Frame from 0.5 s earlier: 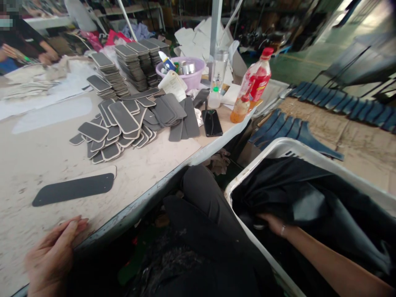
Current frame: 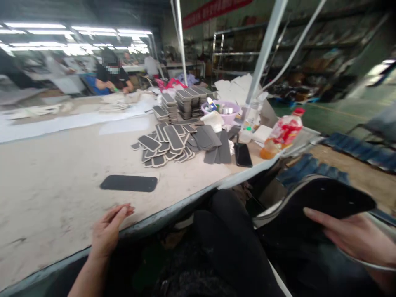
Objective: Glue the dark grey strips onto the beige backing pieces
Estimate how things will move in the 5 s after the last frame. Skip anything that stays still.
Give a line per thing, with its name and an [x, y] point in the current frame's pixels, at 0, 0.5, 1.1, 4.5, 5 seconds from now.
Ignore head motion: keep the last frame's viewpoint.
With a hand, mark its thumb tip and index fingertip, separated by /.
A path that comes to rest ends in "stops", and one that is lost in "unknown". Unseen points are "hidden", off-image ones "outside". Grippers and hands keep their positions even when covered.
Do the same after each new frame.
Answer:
stack of black and beige backing pieces: [331, 198] [241, 191] [168, 185] [176, 174] [176, 174]
left hand: [130, 208]/[130, 206] [111, 217]/[118, 214] [139, 223]/[143, 210] unknown

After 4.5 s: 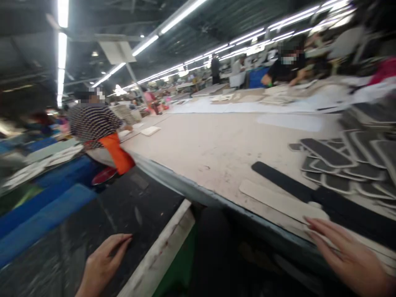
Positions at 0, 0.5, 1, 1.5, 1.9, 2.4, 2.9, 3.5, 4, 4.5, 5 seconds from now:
dark grey strip: hidden [271, 211] [295, 202] [280, 198] [281, 198] [283, 198] [282, 200] [287, 202] [294, 214] [286, 199] [290, 209]
left hand: [129, 242]/[132, 237] [244, 192]/[241, 188] [256, 177]/[251, 175] [253, 178]/[247, 177] [252, 183]/[248, 177] [255, 183]/[253, 177] [255, 187]/[254, 182] [262, 198]/[261, 196] [274, 205]/[267, 209] [257, 185]/[254, 181] [258, 196]/[254, 192]

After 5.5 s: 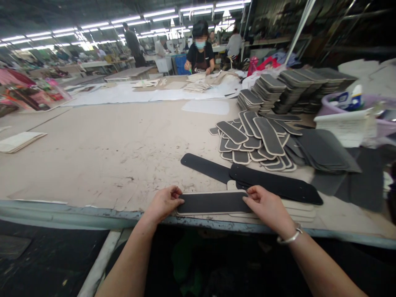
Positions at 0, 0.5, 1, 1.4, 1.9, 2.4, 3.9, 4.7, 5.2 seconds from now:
beige backing piece: [213, 212] [213, 212] [200, 212] [198, 214] [206, 207] [215, 204] [205, 221] [220, 241] [195, 251]
left hand: [182, 200]/[181, 196] [183, 200]/[181, 196] [177, 200]/[175, 196] [178, 207]/[176, 197] [179, 206]/[180, 196] [179, 204]/[181, 196] [174, 202]/[176, 194] [194, 229]/[188, 202] [193, 223]/[188, 201]
right hand: [247, 198]/[248, 195] [246, 196]/[248, 196] [243, 198]/[250, 198] [244, 198]/[249, 198] [244, 198]/[249, 197] [245, 197]/[249, 197] [232, 216]/[233, 192] [232, 216]/[233, 192] [234, 204]/[231, 184]

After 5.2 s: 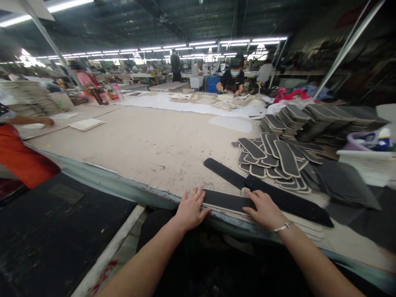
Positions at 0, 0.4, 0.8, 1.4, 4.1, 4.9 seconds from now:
dark grey strip: [226, 201] [229, 201] [230, 200] [229, 198] hidden [287, 149]
beige backing piece: [226, 203] [229, 202] [230, 202] [229, 199] hidden [287, 149]
left hand: [211, 209]/[208, 192] [211, 195]/[212, 210] [220, 171]/[224, 174] [217, 165]/[225, 169] unknown
right hand: [246, 205]/[246, 189] [243, 201]/[241, 201] [251, 207]/[248, 215] [252, 204]/[259, 217] unknown

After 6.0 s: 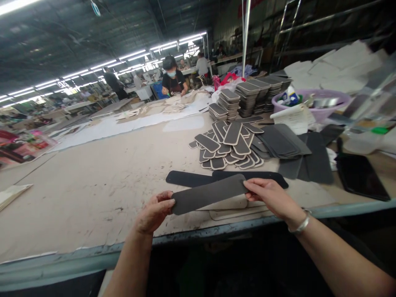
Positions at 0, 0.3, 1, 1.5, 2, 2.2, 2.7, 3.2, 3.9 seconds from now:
dark grey strip: [209, 194] [211, 198] [212, 199] [215, 200] [213, 200] [213, 200] [213, 200] [213, 201] [207, 200]
beige backing piece: [224, 204] [224, 204] [224, 204] [211, 202] [209, 201] [210, 200] [210, 200] [209, 201] [206, 200]
left hand: [174, 201]/[173, 198] [180, 196]/[175, 199] [183, 198]/[181, 201] [183, 199]/[180, 196] [182, 199]/[181, 197] [182, 199]/[181, 198] [183, 198]/[179, 197] [183, 200]/[179, 200] [181, 199]/[178, 196]
right hand: [245, 184]/[245, 190] [242, 196]/[251, 206] [239, 197]/[250, 206] [238, 199]/[248, 208] [237, 198]/[248, 207] [238, 198]/[248, 207] [237, 198]/[248, 207] [240, 198]/[253, 207] [220, 218]/[221, 193]

